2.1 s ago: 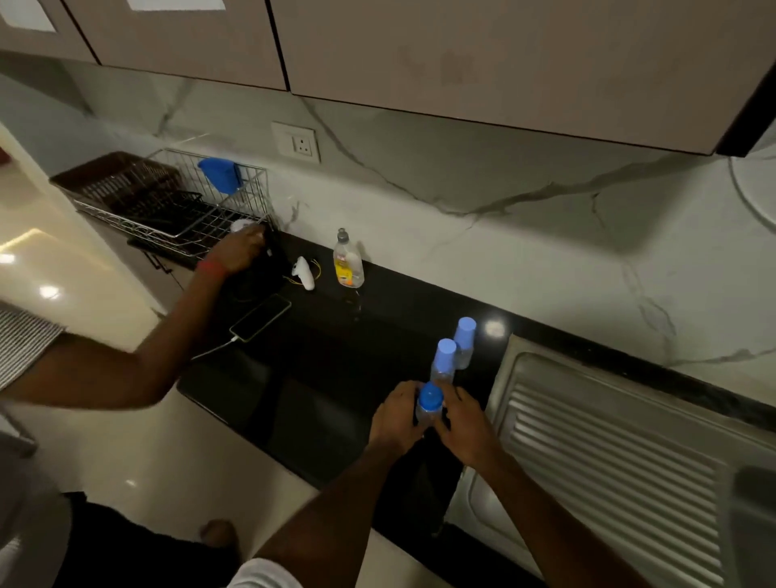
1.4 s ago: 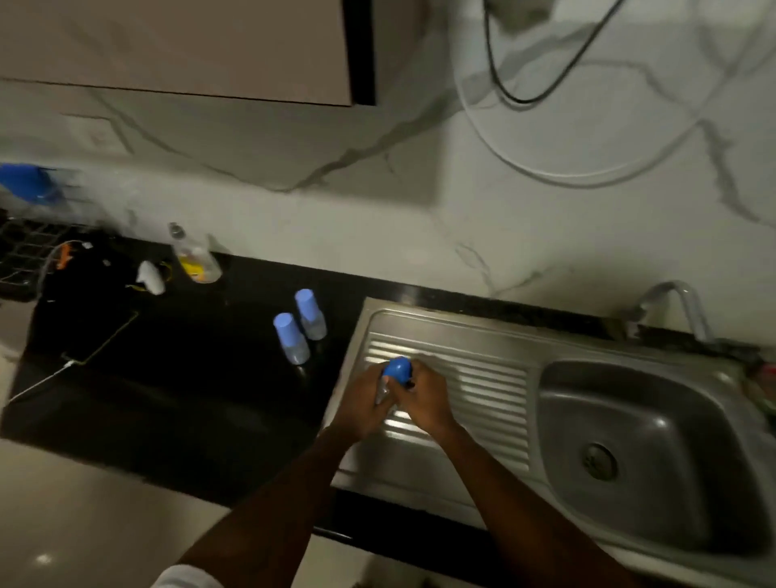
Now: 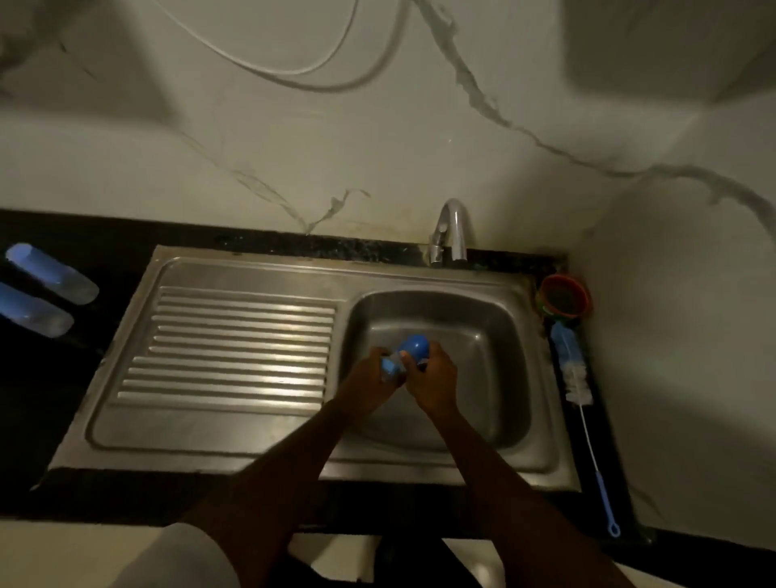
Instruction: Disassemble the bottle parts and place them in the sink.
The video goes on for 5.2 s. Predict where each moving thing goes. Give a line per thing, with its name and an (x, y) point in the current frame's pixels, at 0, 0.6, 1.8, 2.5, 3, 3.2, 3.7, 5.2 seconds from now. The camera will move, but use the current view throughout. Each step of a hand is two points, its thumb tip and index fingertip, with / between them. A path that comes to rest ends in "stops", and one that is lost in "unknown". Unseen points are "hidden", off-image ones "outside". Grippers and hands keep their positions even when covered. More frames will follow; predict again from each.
clear contoured baby bottle: (388, 376) hidden (413, 392) (434, 388) (435, 393) (433, 388) (441, 383) (450, 402)
dark blue domed bottle cap: (415, 349) (441, 402) (447, 453) (452, 505) stops
light blue screw ring: (389, 365) (398, 382) (412, 379) (423, 373) (435, 382) (424, 379) (427, 385) (416, 378)
clear bottle nipple: hidden (404, 370) (412, 368) (415, 365) (415, 372) (415, 375) (416, 383) (413, 376)
left hand: (406, 375)/(389, 353) (410, 394)/(398, 379) (420, 391)/(416, 371) (430, 380)/(425, 361) (435, 376)/(423, 371) (433, 362)/(410, 376) (432, 367)/(416, 379) (413, 374)/(413, 366)
right hand: (403, 352)/(415, 350) (439, 417)/(448, 395) (434, 401)/(430, 373) (423, 402)/(422, 366) (424, 398)/(426, 389) (425, 394)/(431, 379) (427, 393)/(434, 374) (443, 399)/(445, 370)

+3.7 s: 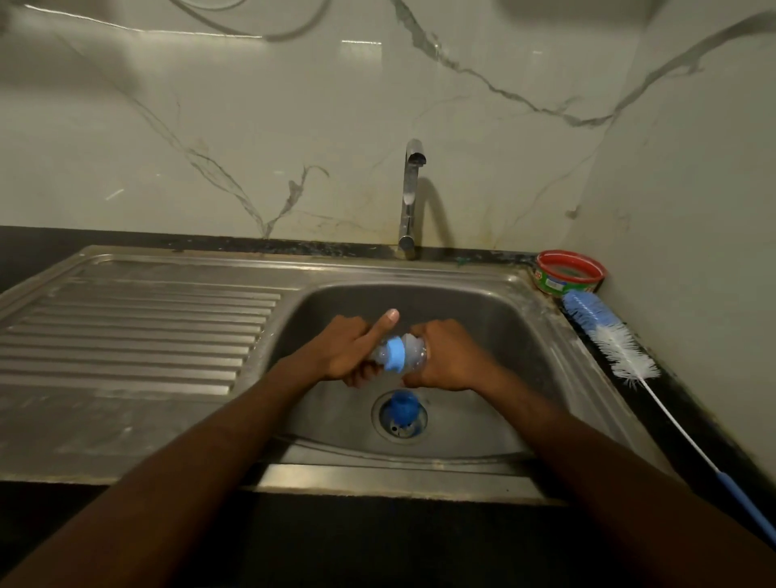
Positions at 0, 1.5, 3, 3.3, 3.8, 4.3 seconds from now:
clear contoured baby bottle: (417, 353) (439, 411) (432, 426) stops
light blue screw ring: (395, 354) (383, 365) (410, 309) (401, 309) (418, 314) (412, 318)
clear bottle nipple: (378, 355) (380, 366) (415, 321) (406, 317) (418, 325) (414, 327)
left hand: (398, 314)/(381, 359) (379, 361)/(380, 351) (413, 319)/(407, 300) (408, 312)/(396, 304) (411, 317)/(407, 300) (417, 326)/(405, 313)
right hand: (400, 384)/(409, 358) (430, 412)/(432, 379) (416, 311)/(414, 304) (414, 316)/(406, 306) (416, 319)/(420, 312) (413, 324)/(417, 316)

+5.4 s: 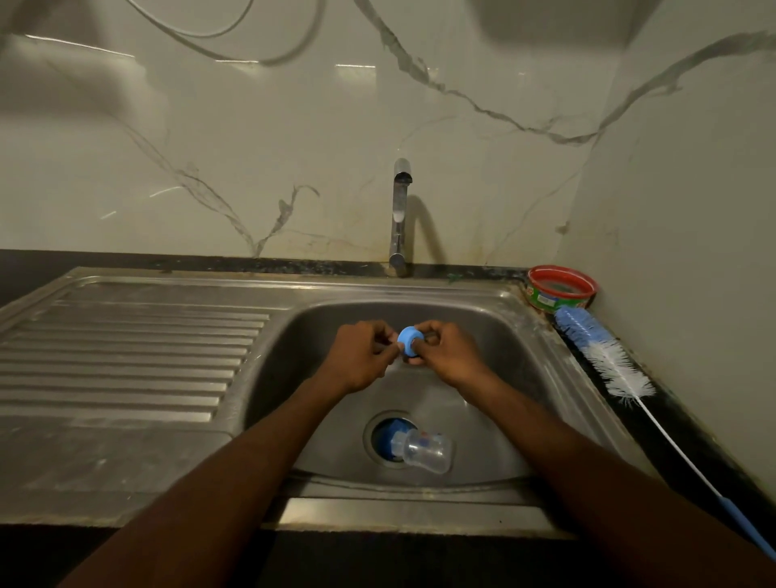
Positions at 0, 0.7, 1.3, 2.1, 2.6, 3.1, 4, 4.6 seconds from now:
light blue screw ring: (411, 341) (407, 425) stops
clear straight baby bottle: hidden hidden hidden outside outside outside (176, 340) (385, 357)
periwinkle cylindrical bottle cap: hidden hidden hidden outside outside outside (82, 246) (410, 284)
periwinkle screw ring: hidden hidden hidden outside outside outside (169, 316) (385, 339)
left hand: (400, 342)/(395, 341) (386, 398)/(378, 392) (384, 405)/(379, 394) (351, 353)/(342, 326) outside outside (98, 268)/(112, 266) (405, 337)/(390, 300)
right hand: (411, 341)/(411, 330) (421, 383)/(424, 385) (408, 386)/(414, 370) (350, 350)/(366, 312) outside outside (72, 256)/(103, 254) (402, 284)/(411, 282)

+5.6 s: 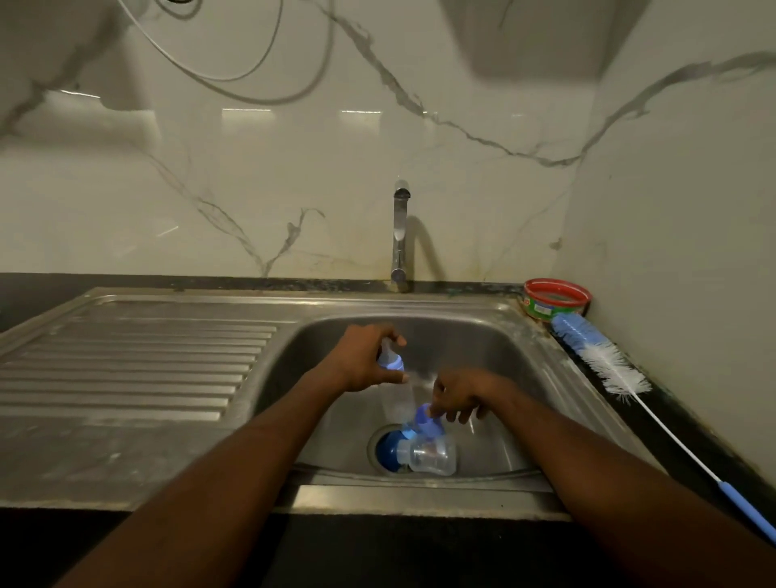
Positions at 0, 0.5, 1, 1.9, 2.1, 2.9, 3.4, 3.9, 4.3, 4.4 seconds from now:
clear straight baby bottle: (399, 398) (421, 358) (417, 359) (427, 362) (429, 367) (412, 407) stops
periwinkle screw ring: (395, 365) (409, 347) (402, 356) (388, 355) (387, 367) (401, 347) (412, 341) (413, 337) (401, 332) (398, 332)
clear bottle nipple: (388, 350) (398, 342) (389, 347) (375, 355) (380, 353) (398, 347) (408, 342) (413, 341) (405, 339) (404, 340)
left hand: (407, 375)/(403, 342) (420, 352)/(415, 338) (406, 325)/(386, 363) (387, 329)/(385, 370) (394, 364)/(385, 369) (413, 363)/(410, 339) (412, 342)/(418, 335) (413, 336)/(407, 336) (408, 329)/(395, 329) (408, 330)/(392, 328)
right hand: (427, 412)/(440, 408) (405, 379)/(401, 360) (406, 381)/(411, 355) (422, 382)/(414, 347) (426, 392)/(433, 359) (401, 343)/(404, 357) (412, 340)/(408, 346) (405, 337)/(409, 341) (403, 332)/(396, 329) (403, 330)/(394, 333)

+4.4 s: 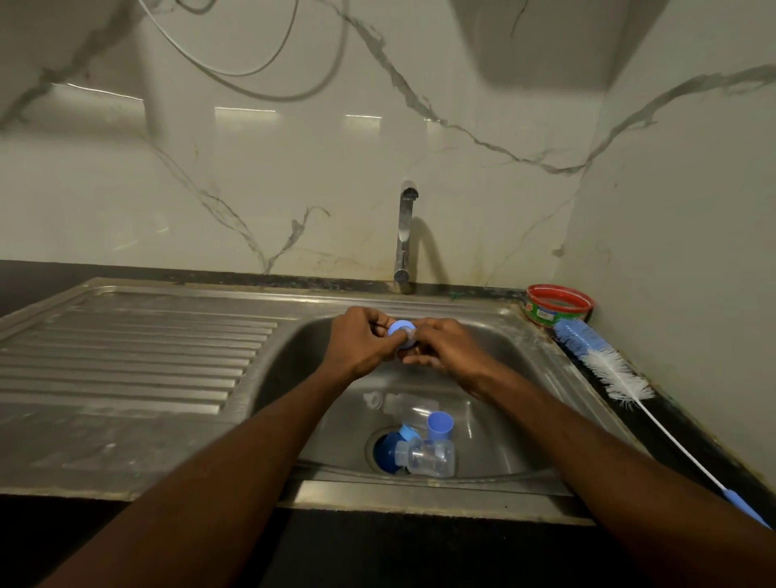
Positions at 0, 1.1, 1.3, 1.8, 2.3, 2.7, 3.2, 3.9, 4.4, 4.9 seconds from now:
periwinkle screw ring: (401, 332) (404, 329) (408, 329) (404, 338) (411, 335) (398, 333) (423, 345) (356, 433) stops
clear bottle nipple: (407, 339) hidden hidden hidden (410, 336) (399, 343) (384, 347) hidden hidden hidden
left hand: (411, 329)/(396, 328) (413, 327)/(402, 319) (412, 323)/(414, 315) (411, 335)/(424, 329) (412, 332)/(422, 322) (397, 329)/(402, 327) (381, 349)/(388, 338) (376, 376)/(377, 362) (368, 367)/(369, 359) (238, 313)/(240, 290)
right hand: (407, 330)/(398, 332) (406, 327)/(404, 333) (407, 325)/(408, 329) (405, 328)/(403, 337) (417, 329)/(411, 336) (402, 338)/(406, 332) (429, 346)/(424, 346) (431, 379)/(432, 382) (405, 374)/(408, 347) (270, 330)/(275, 291)

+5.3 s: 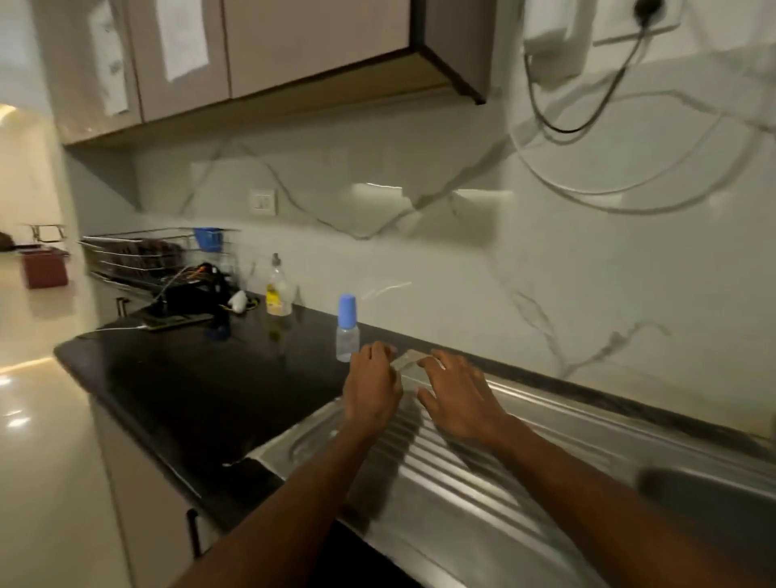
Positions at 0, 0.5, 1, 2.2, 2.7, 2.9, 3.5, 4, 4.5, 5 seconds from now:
clear straight baby bottle: (348, 344) (347, 338) (392, 346) hidden outside outside outside outside outside outside
periwinkle cylindrical bottle cap: (347, 309) (346, 308) (399, 313) outside outside outside stops
periwinkle screw ring with nipple: (347, 324) (345, 323) (394, 328) outside (773, 575) outside outside outside outside outside
left hand: (396, 371)/(394, 353) (355, 333)/(344, 327) (397, 337)/(393, 331) outside outside outside outside outside outside outside
right hand: (417, 386)/(419, 356) (345, 324)/(361, 299) (388, 327)/(402, 323) outside outside outside outside outside outside outside

